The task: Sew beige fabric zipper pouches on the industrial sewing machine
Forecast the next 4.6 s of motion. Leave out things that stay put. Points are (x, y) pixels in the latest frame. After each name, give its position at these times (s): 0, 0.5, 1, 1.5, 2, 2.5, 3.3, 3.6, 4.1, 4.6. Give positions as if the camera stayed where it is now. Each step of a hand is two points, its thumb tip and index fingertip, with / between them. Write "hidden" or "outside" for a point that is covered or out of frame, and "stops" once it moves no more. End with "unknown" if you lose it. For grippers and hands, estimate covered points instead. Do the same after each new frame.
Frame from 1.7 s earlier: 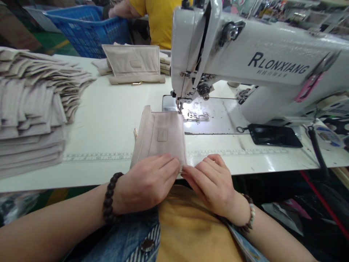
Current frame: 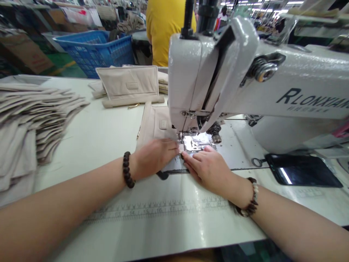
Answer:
beige zipper pouch: (159, 127) (156, 120) (156, 119) (149, 131) (146, 173) (146, 163) (145, 137) (145, 142) (145, 136) (145, 132)
left hand: (175, 154)/(180, 153) (176, 144)/(178, 144) (177, 144)/(178, 145) (155, 174)/(162, 146) (173, 192)/(183, 173) (176, 183)/(185, 175) (174, 151)/(182, 147) (169, 159)/(180, 155) (169, 151)/(179, 149) (170, 148)/(181, 145)
right hand: (186, 162)/(183, 156) (185, 162)/(184, 158) (185, 162)/(184, 158) (185, 167)/(188, 162) (198, 186)/(190, 176) (194, 183)/(196, 189) (191, 156)/(192, 147) (199, 163)/(202, 160) (184, 164)/(186, 151) (183, 160)/(186, 147)

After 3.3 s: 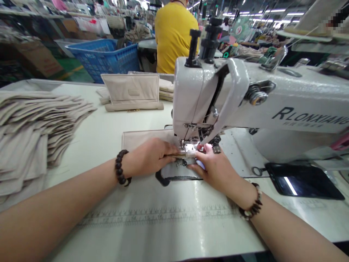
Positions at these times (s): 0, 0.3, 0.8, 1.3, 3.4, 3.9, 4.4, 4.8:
left hand: (175, 158)/(183, 154) (170, 166)/(182, 162) (171, 158)/(181, 156) (172, 155)/(183, 152) (158, 135)/(171, 118) outside unknown
right hand: (192, 163)/(193, 154) (200, 171)/(203, 168) (186, 171)/(188, 158) (184, 167)/(187, 154) unknown

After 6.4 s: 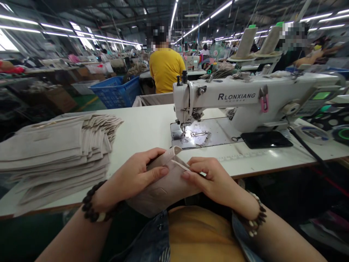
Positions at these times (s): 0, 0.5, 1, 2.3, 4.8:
beige zipper pouch: (162, 186) (162, 184) (163, 183) (156, 176) (161, 151)
left hand: (170, 168)/(172, 158) (174, 158)/(175, 158) (173, 154)/(175, 155) (170, 146)/(167, 149) (178, 136)/(178, 139)
right hand: (183, 174)/(199, 187) (186, 173)/(200, 186) (184, 170)/(201, 183) (185, 169)/(195, 169) (200, 145)/(194, 144)

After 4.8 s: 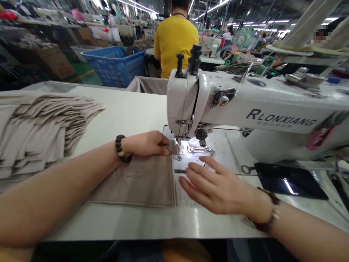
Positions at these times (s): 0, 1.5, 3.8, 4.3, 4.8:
beige zipper pouch: (135, 177) (150, 158) (152, 151) (145, 147) (146, 146)
metal swing-away seam guide: (201, 151) (201, 151) (201, 151) (198, 154) (192, 150)
left hand: (168, 154)/(168, 156) (176, 139)/(177, 137) unknown
right hand: (197, 192)/(187, 185) (183, 171)/(181, 172) (181, 163)/(179, 165) (199, 178)/(195, 168) (186, 155)/(193, 151)

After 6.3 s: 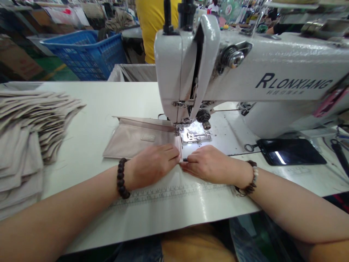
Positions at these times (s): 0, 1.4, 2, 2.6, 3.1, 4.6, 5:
beige zipper pouch: (143, 141) (141, 137) (142, 127) (142, 121) (142, 121) (160, 184) (151, 195)
left hand: (176, 161)/(177, 162) (177, 156)/(180, 151) (172, 148)/(177, 147) (169, 138)/(176, 137) (169, 137)/(176, 135) (165, 218)/(172, 207) (141, 188)/(140, 184)
right hand: (185, 168)/(191, 169) (183, 166)/(184, 161) (182, 153)/(179, 148) (181, 151)/(185, 150) (180, 152)/(184, 150) (198, 234)/(194, 218) (189, 225)/(191, 187)

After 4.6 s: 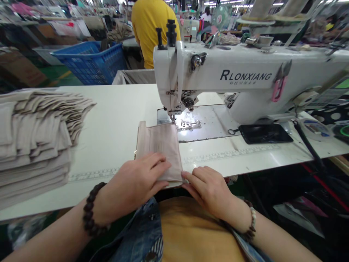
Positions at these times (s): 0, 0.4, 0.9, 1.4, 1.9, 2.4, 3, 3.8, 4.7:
beige zipper pouch: (159, 153) (152, 152) (149, 139) (160, 153) (157, 154) (158, 154) (157, 152) (155, 143) (154, 119)
left hand: (162, 173)/(167, 168) (145, 145)/(144, 146) (142, 122)/(147, 110) (175, 176)/(185, 170) (173, 180)/(183, 173) (175, 181)/(184, 178) (174, 182)/(182, 175) (170, 168)/(174, 171) (169, 136)/(172, 137)
right hand: (186, 184)/(184, 177) (179, 176)/(181, 153) (173, 138)/(174, 134) (183, 174)/(192, 165) (184, 176)/(187, 167) (184, 177)/(185, 172) (189, 182)/(182, 178) (184, 173)/(180, 176) (178, 140)/(177, 140)

